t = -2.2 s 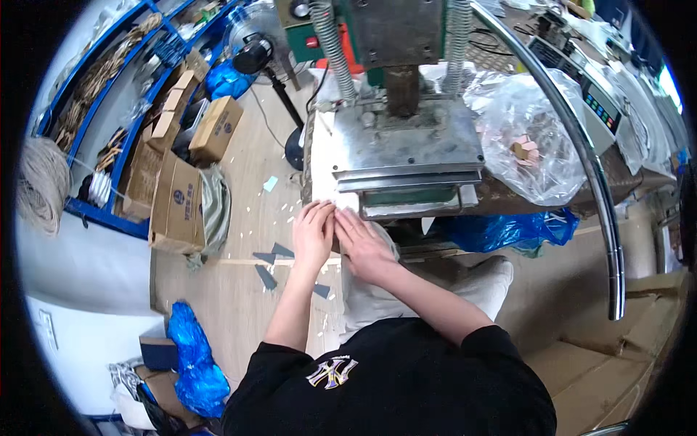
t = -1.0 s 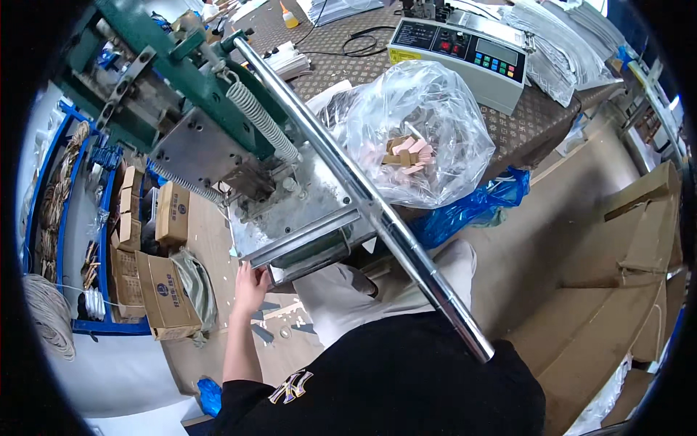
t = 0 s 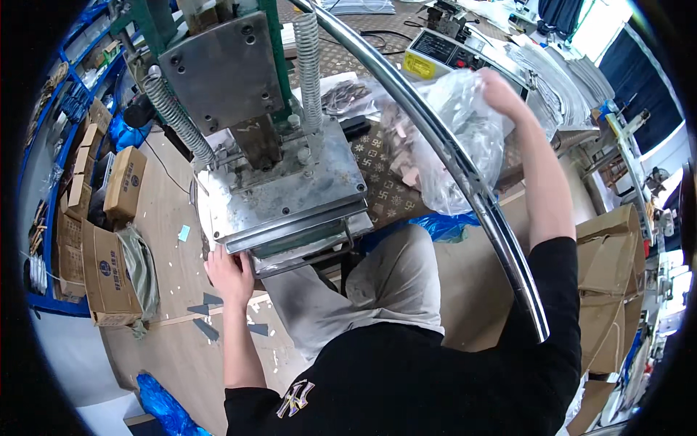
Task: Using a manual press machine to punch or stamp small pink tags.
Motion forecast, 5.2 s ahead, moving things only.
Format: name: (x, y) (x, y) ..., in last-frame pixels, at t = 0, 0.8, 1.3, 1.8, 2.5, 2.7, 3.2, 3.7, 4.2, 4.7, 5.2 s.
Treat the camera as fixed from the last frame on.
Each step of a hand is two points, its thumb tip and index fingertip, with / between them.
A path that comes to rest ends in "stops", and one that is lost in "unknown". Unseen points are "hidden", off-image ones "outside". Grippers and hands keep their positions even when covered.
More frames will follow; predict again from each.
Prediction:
chrome press lever: (441, 142) (441, 142) (441, 142) (441, 142) (441, 142) (441, 142) (480, 125) hidden hidden hidden hidden
sliding metal tray with handle: (300, 245) (300, 245) (300, 245) (300, 245) (300, 245) (297, 245) (309, 237) (298, 225) (298, 237) stops
clear plastic bag of pink tags: (446, 142) (476, 135) stops
small pink tag: hidden hidden hidden (381, 228) (343, 264) (446, 261) (540, 263) hidden hidden hidden hidden
left hand: (240, 252)/(235, 250) (236, 254)/(228, 249) (231, 256)/(221, 250) (244, 262)/(239, 264) (316, 271)/(312, 260) (312, 263)/(306, 255) (325, 255)/(320, 252) (309, 269)/(306, 265) (321, 284)/(318, 279) (317, 290)/(312, 282) (319, 291)/(314, 283)
right hand: (478, 85)/(472, 81) (479, 129)/(487, 120) (453, 149)/(458, 148) (389, 229)/(386, 229) (347, 257)/(343, 255) (454, 266)/(450, 259) (560, 280)/(554, 263) (590, 92)/(576, 79) (416, 140)/(418, 141) (427, 137)/(430, 138) (425, 148)/(427, 146)

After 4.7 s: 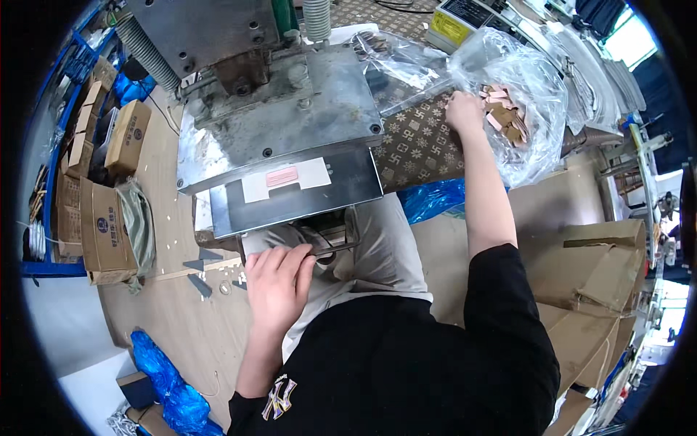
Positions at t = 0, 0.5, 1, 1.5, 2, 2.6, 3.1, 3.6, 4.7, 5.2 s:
white-handled awl: (450, 99) (450, 99) (450, 99) (430, 104) (422, 98) (418, 134) (414, 143) (372, 240) (257, 215) (260, 205)
left hand: (316, 257)/(311, 247) (317, 258)/(313, 248) (317, 257)/(313, 247) (326, 251)/(324, 237) (348, 254)/(348, 241) (376, 253)/(378, 241) (378, 254)/(380, 243) (386, 251)/(378, 226) (284, 199)/(278, 195) (288, 188)/(285, 187)
right hand: (456, 103)/(458, 104) (453, 114)/(455, 112) (453, 111)/(453, 108) (442, 124)/(442, 121) (427, 108)/(429, 106) (434, 137)/(431, 135) (423, 145)/(418, 143) (396, 217)/(391, 216) (350, 223)/(318, 191) (348, 221)/(318, 189)

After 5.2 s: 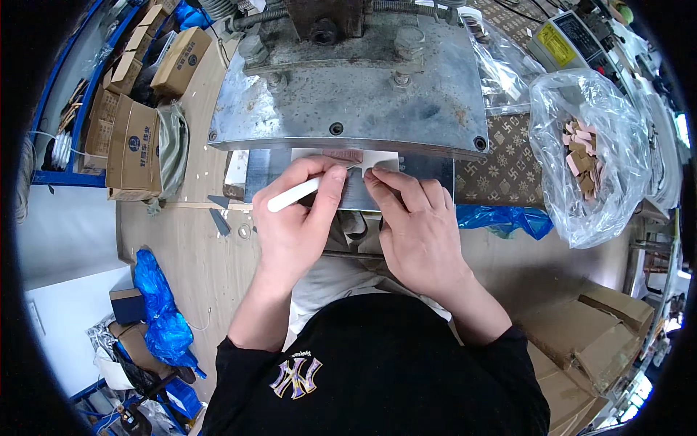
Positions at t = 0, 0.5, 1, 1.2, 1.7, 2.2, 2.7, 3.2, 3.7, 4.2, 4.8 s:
white-handled awl: (300, 193) (348, 240) (326, 219) (313, 210) (299, 194) (354, 235) (367, 246) (364, 244) (333, 262) (332, 204) (278, 276)
small pink tag: (343, 156) (343, 156) (343, 156) (343, 156) (343, 156) (343, 156) (343, 156) (343, 156) (343, 156) (335, 156) (327, 228)
left hand: (338, 172)/(333, 168) (358, 204)/(361, 191) (355, 196)/(349, 184) (348, 189)/(341, 179) (336, 174)/(333, 171) (363, 208)/(364, 187) (365, 219)/(372, 191) (365, 214)/(370, 187) (349, 224)/(345, 209) (331, 188)/(320, 166) (320, 245)/(301, 204)
right hand: (395, 226)/(372, 181) (395, 218)/(375, 174) (396, 215)/(377, 175) (401, 217)/(379, 178) (400, 218)/(377, 178) (401, 217)/(378, 176) (400, 208)/(378, 162) (394, 202)/(366, 156) (390, 201)/(360, 158) (387, 205)/(353, 166) (405, 289)/(361, 236)

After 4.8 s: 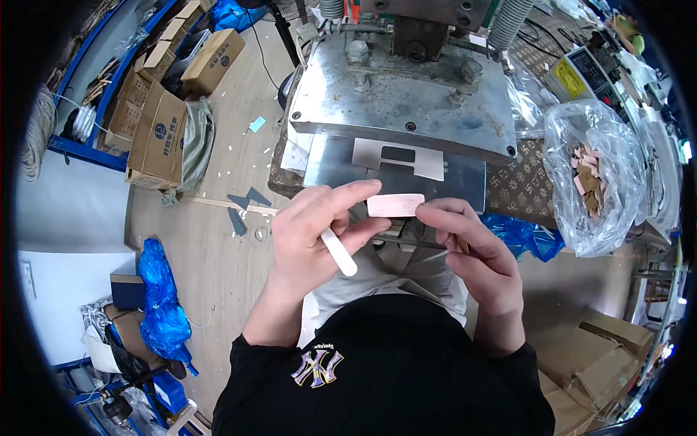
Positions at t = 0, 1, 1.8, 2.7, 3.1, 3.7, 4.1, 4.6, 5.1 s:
white-handled awl: (337, 250) (332, 341) (372, 273) (381, 170) (391, 195) (388, 186) (389, 183) (381, 177) (384, 185)
small pink tag: (395, 205) (411, 278) (509, 168) stops
left hand: (377, 226)/(373, 184) (395, 291)/(394, 266) (399, 248)/(403, 226) (377, 174)/(377, 153) (381, 194)/(389, 160) (382, 191)/(385, 154) (377, 189)/(387, 149) (365, 186)/(374, 149) (378, 188)/(380, 148)
right hand: (451, 265)/(422, 214) (434, 291)/(434, 279) (571, 195)/(530, 159) (422, 215)/(425, 175) (412, 208)/(416, 166) (397, 202)/(406, 159) (396, 207)/(406, 164) (405, 209)/(414, 164) (402, 209)/(416, 157)

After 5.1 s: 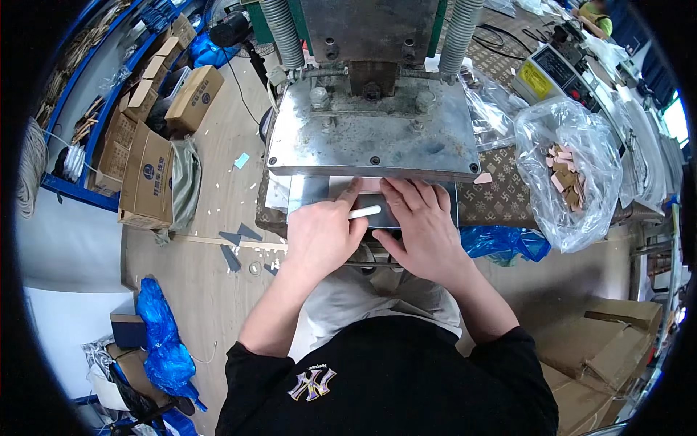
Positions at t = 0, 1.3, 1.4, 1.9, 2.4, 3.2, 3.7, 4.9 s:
white-handled awl: (363, 213) (356, 209) (358, 210) (351, 216) (191, 418) (364, 283) (365, 274) (364, 243)
left hand: (357, 216)/(355, 179) (354, 215)/(356, 183) (354, 216)/(355, 183) (347, 223)/(345, 194) outside (363, 283)/(371, 268) (369, 268)/(367, 257) (365, 240)/(363, 232)
right hand: (382, 233)/(388, 184) (375, 231)/(377, 188) (377, 231)/(378, 187) (388, 241)/(392, 199) (433, 287)/(437, 257) unknown

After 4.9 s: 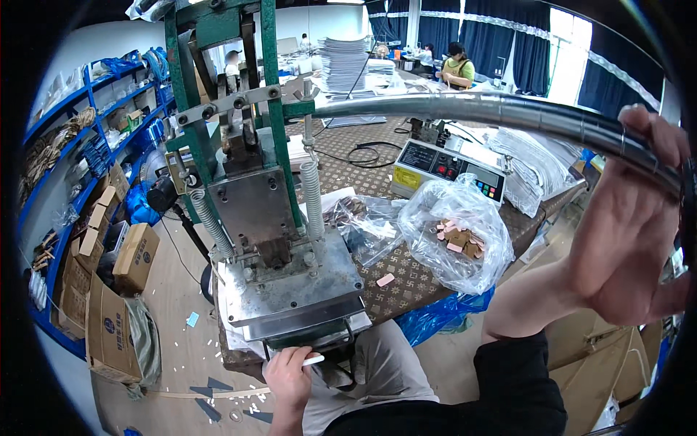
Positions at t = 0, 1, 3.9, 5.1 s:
chrome press lever: (490, 108) (380, 240) (431, 255) (431, 255)
white-handled awl: (311, 361) (303, 357) (254, 430) (282, 421)
left hand: (311, 358)/(307, 352) (302, 360)/(302, 351) outside (314, 396)/(306, 383)

